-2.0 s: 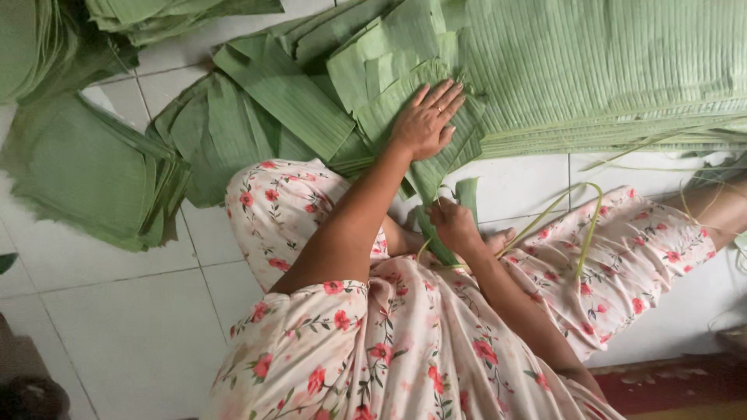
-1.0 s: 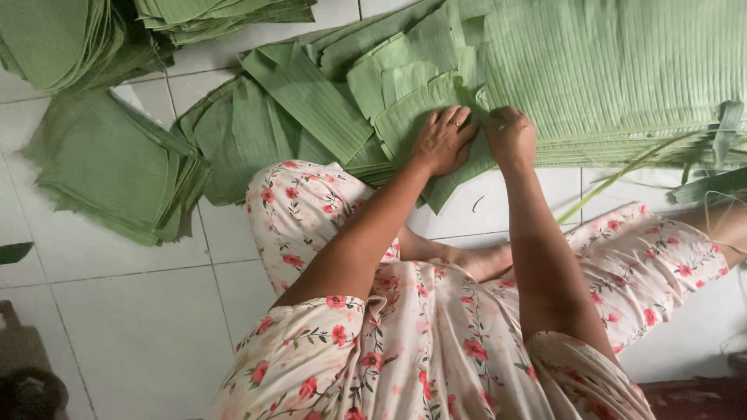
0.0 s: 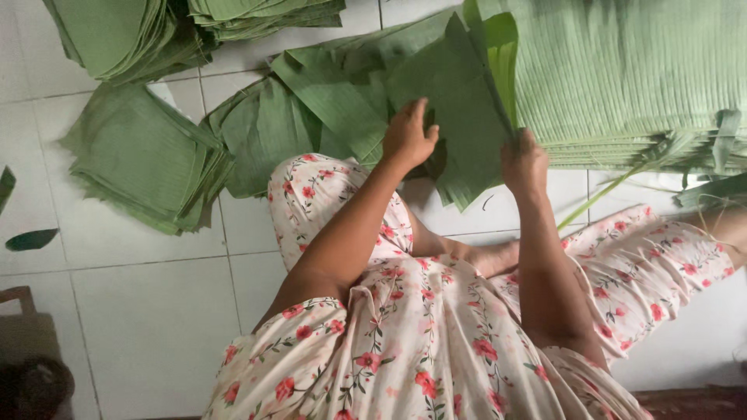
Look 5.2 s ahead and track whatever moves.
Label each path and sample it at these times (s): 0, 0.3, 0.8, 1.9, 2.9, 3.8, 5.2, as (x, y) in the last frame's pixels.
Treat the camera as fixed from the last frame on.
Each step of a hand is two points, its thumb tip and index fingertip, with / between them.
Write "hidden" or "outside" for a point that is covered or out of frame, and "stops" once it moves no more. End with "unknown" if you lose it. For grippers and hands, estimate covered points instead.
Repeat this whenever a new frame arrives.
bunch of cut banana leaf sheets: (455, 111) (555, 75) (544, 104) (483, 127) (483, 85) (124, 157) (135, 157)
small banana leaf offcuts: hidden hidden hidden hidden hidden (443, 129) (570, 130)
left hand: (438, 127)/(424, 97) (471, 114)/(452, 75) (456, 124)/(457, 99) (447, 110)/(453, 108) (401, 122)/(410, 91) (136, 200)/(115, 197) (441, 151)/(446, 136)
right hand: (507, 143)/(518, 133) (553, 154)/(569, 137) (513, 151)/(526, 137) (509, 178)/(525, 158) (503, 167)/(505, 155) (477, 153)/(500, 124) (611, 169)/(617, 163)

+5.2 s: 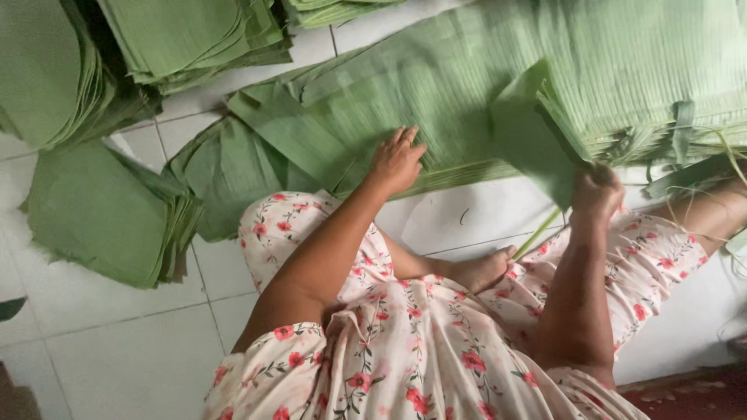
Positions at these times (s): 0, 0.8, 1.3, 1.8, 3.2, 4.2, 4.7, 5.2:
small banana leaf offcuts: (539, 131) outside hidden hidden hidden hidden hidden hidden
long banana leaf: (607, 70) (607, 70) (607, 70) (607, 70) (531, 100) (531, 125) (522, 113) (528, 103)
left hand: (415, 165)/(418, 149) (419, 185)/(423, 163) (423, 192)/(425, 175) (422, 175)/(425, 164) (404, 183)/(403, 126) (408, 154)/(403, 136) (373, 111)/(368, 93) (433, 162)/(445, 142)
right hand: (583, 166)/(589, 159) outside (520, 80)/(510, 80) (461, 163)/(454, 164) (547, 150)/(544, 154) (497, 216)/(491, 215) (467, 191)/(463, 196) (475, 177)/(470, 180)

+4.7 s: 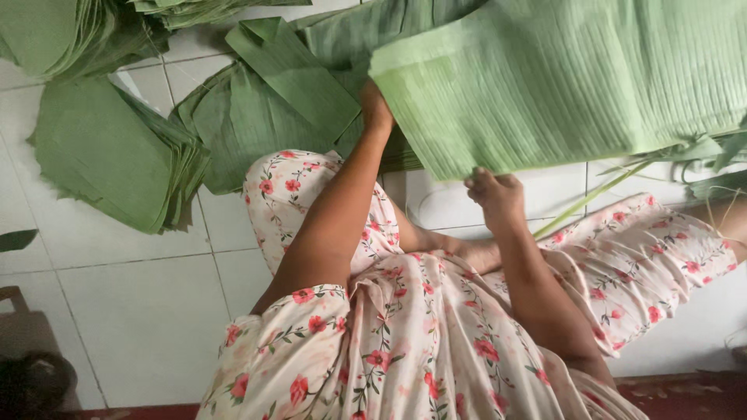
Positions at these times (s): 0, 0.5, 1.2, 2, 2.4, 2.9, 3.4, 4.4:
long banana leaf: (560, 87) (569, 76) (602, 101) (562, 71) (565, 70) (618, 99) (575, 113) (537, 66)
left hand: (396, 70)/(393, 49) (455, 134)/(471, 112) (452, 136)/(452, 112) (452, 126)/(464, 105) (455, 130)/(468, 107) (455, 132)/(455, 105) (417, 73)/(426, 27) (462, 135)/(472, 110)
right hand: (486, 168)/(482, 174) (497, 154)/(492, 157) (554, 212)/(551, 216) (453, 163)/(443, 166) (520, 148)/(516, 142) (591, 213)/(588, 212) (558, 223)/(550, 228) (521, 135)/(513, 138)

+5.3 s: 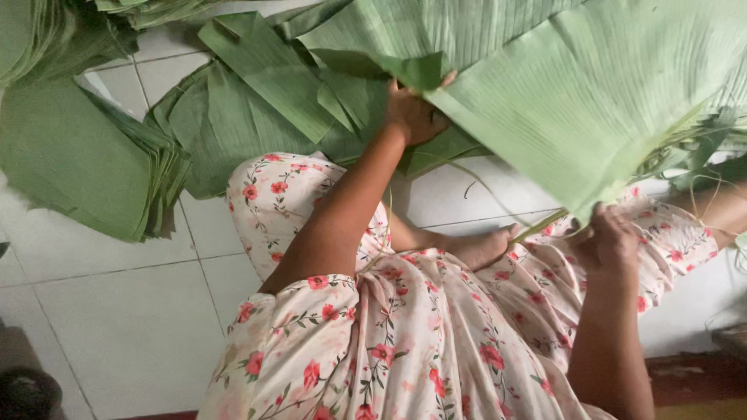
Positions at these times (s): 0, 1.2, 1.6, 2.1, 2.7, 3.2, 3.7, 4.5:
long banana leaf: (589, 99) (499, 53) (554, 63) (608, 140) (445, 69) (486, 50) (542, 126) (464, 90)
left hand: (446, 116)/(452, 72) (451, 121)/(462, 93) (454, 121)/(458, 86) (453, 114)/(457, 74) (446, 112)/(457, 91) (442, 118)/(450, 100) (448, 118)/(452, 80) (455, 90)/(453, 103)
right hand: (605, 205)/(600, 211) (508, 117)/(500, 119) (519, 154)/(513, 153) (604, 226)/(595, 221) (447, 166)/(441, 174) (484, 119)/(482, 121) (506, 172)/(505, 171) (467, 175)/(467, 170)

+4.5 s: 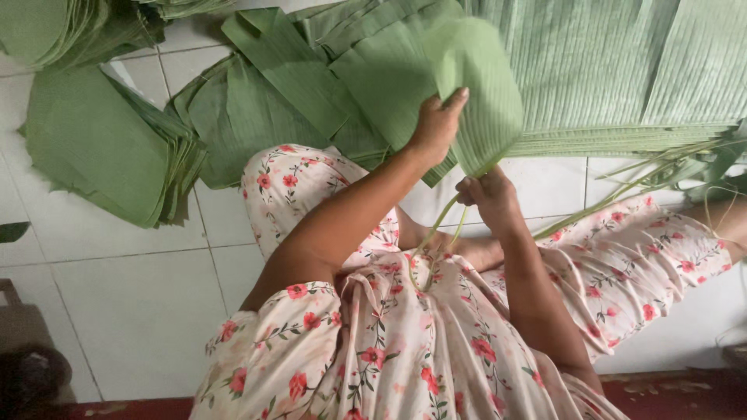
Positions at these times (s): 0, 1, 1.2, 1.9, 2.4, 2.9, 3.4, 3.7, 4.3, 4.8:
long banana leaf: (479, 93) (433, 85) (440, 80) hidden hidden hidden hidden hidden hidden hidden
stack of torn banana leaf sheets: (391, 87) (391, 87) (391, 87) (432, 85) (426, 90) (436, 89) (505, 91) (515, 95) (615, 84) (143, 36)
small curled banana leaf piece: hidden hidden hidden hidden hidden hidden (409, 49) (419, 66) stops
left hand: (469, 93)/(467, 105) (414, 79)/(416, 80) (422, 80)/(427, 76) (480, 96)/(456, 65) (475, 111)/(458, 81) (408, 80)/(399, 76) (435, 81)/(421, 89) (464, 103)/(461, 89) (481, 107)/(492, 83) (124, 74)/(122, 84)
right hand: (478, 178)/(478, 173) (721, 225)/(731, 230) (711, 192)/(720, 185) (712, 117)/(714, 110) outside (483, 110)/(501, 105) (537, 128)/(536, 135) (519, 144)/(516, 135) (544, 133)/(548, 121) (473, 117)/(495, 95)

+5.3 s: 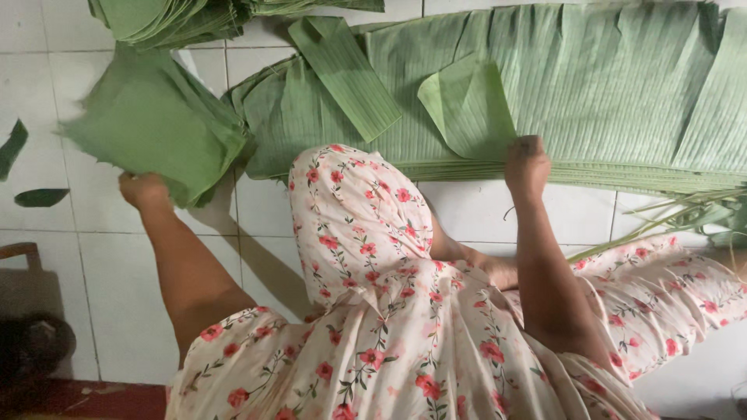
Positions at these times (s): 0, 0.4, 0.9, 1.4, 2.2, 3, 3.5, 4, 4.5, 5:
small curled banana leaf piece: (469, 107) (505, 112) (740, 43) hidden hidden hidden hidden hidden hidden hidden
narrow rectangular banana leaf strip: (345, 78) (345, 78) (345, 78) (345, 78) (346, 76) (700, 140) hidden hidden hidden hidden
long banana leaf with splits: (560, 87) (560, 87) (560, 87) (560, 87) (560, 87) (560, 87) (560, 87) (560, 87) (576, 97) (573, 114)
left hand: (144, 171)/(126, 167) (198, 122)/(170, 108) (460, 137)/(458, 115) (456, 119)/(456, 104) (495, 118)/(505, 102) (472, 172)/(482, 158) (462, 181)/(472, 166) (464, 186)/(471, 170) (466, 163)/(466, 162) (460, 183)/(495, 144)
right hand: (513, 143)/(518, 143) (557, 154)/(551, 149) (709, 121)/(725, 108) outside (395, 127)/(409, 105) (708, 226)/(718, 227) outside outside (508, 186)/(495, 184) outside/(746, 174)

